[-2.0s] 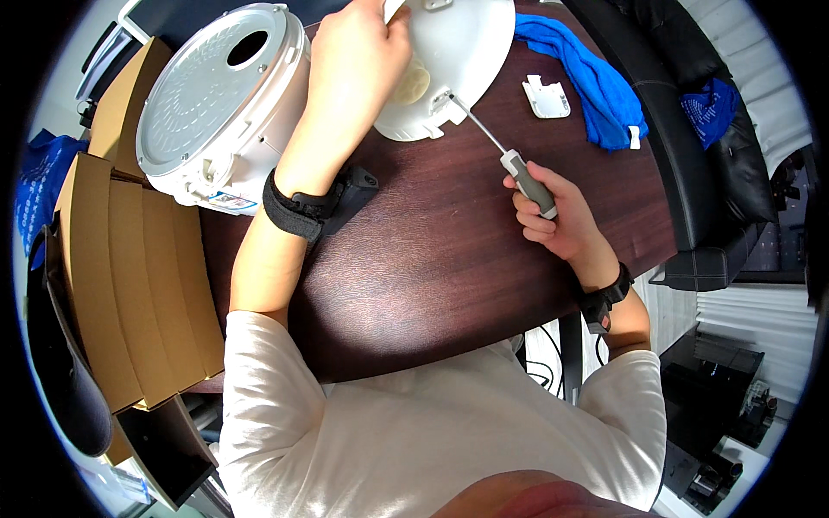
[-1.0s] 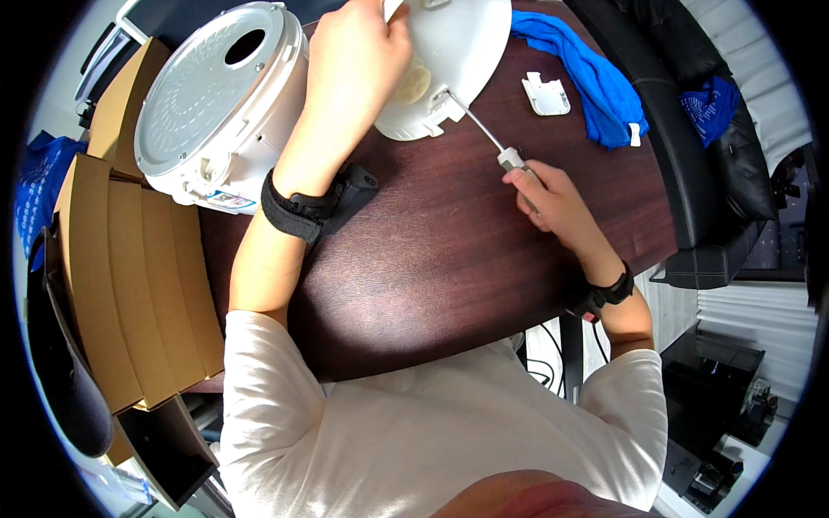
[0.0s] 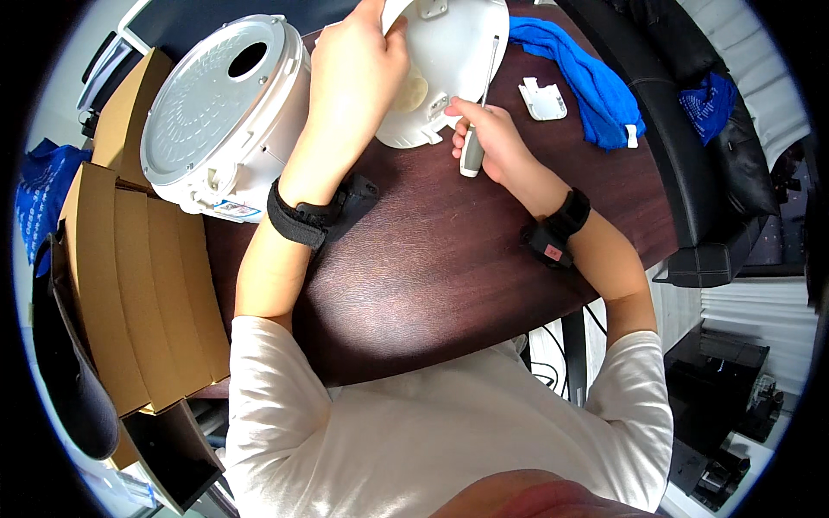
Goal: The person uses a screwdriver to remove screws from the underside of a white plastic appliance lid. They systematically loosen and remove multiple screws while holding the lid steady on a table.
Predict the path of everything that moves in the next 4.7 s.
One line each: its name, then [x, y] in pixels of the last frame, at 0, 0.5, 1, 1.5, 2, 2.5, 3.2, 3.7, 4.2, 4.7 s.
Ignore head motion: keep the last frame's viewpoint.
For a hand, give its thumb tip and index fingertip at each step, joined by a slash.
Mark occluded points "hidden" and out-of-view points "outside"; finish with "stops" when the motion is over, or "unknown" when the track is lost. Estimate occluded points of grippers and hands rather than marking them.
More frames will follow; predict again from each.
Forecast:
grey and white screwdriver: [478, 117] [476, 109] [473, 108] [473, 107] [471, 104] [473, 103] [501, 112] [487, 128] [483, 137] [563, 91]
right hand: [454, 101]/[448, 114] [446, 100]/[445, 109] [445, 103]/[448, 105] [443, 100]/[447, 110] [443, 103]/[448, 105] [445, 105]/[448, 104] [473, 113]/[476, 119] [471, 139]/[470, 129] [472, 143]/[474, 139] [537, 88]/[541, 93]

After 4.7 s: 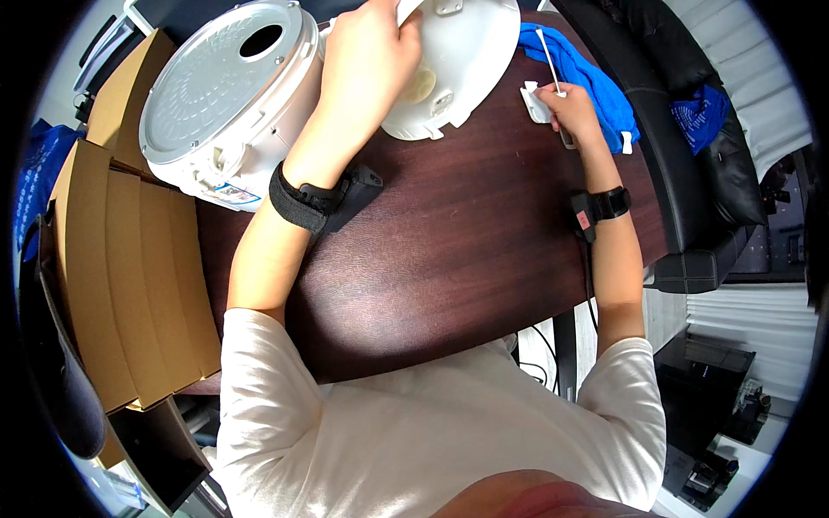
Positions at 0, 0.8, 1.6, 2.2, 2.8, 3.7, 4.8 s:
grey and white screwdriver: [561, 96] [550, 154] [494, 173] [492, 175] [492, 175] [502, 162] [492, 168]
right hand: [536, 92]/[540, 97] [544, 165]/[537, 135] [499, 177]/[479, 169] [502, 176]/[475, 172] [505, 173]/[473, 172] [501, 170]/[497, 141] [507, 163]/[474, 166]

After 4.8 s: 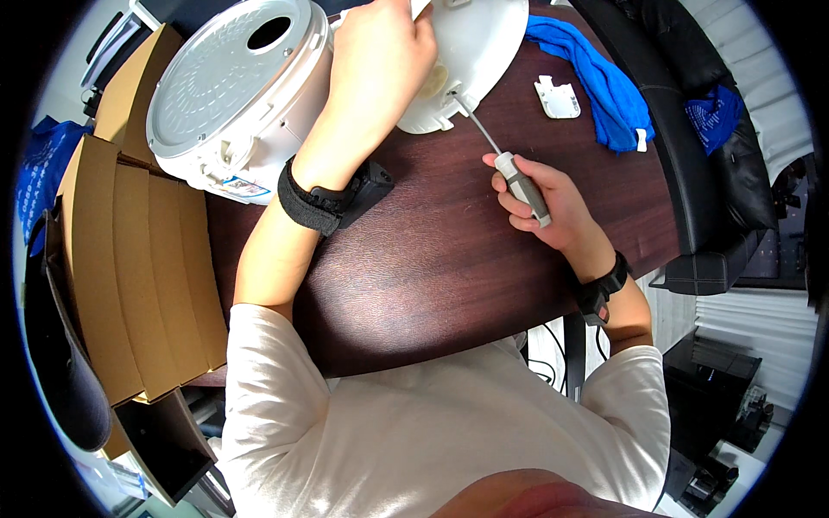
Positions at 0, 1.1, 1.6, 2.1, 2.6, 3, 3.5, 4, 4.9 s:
grey and white screwdriver: [505, 163] [499, 167] [521, 148] [516, 160] [504, 164] [505, 163] [504, 164] [504, 164] [521, 150]
right hand: [520, 158]/[487, 161] [513, 160]/[484, 163] [518, 155]/[518, 135] [528, 157]/[513, 160] [518, 158]/[503, 170] [519, 158]/[504, 172] [518, 158]/[502, 171] [519, 157]/[503, 172] [524, 156]/[524, 142]

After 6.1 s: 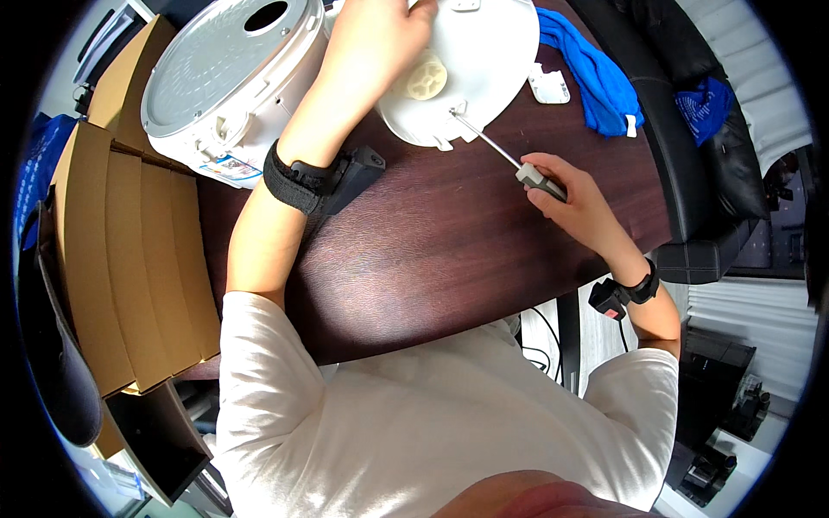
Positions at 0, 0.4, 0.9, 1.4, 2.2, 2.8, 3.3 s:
grey and white screwdriver: [526, 172] [528, 171] [525, 171] [527, 167] [531, 165] [540, 146] [532, 149]
right hand: [532, 194]/[525, 163] [533, 192]/[527, 161] [533, 194]/[527, 161] [532, 189]/[533, 159] [571, 179]/[557, 172] [572, 176]/[583, 151] [583, 190]/[585, 152]

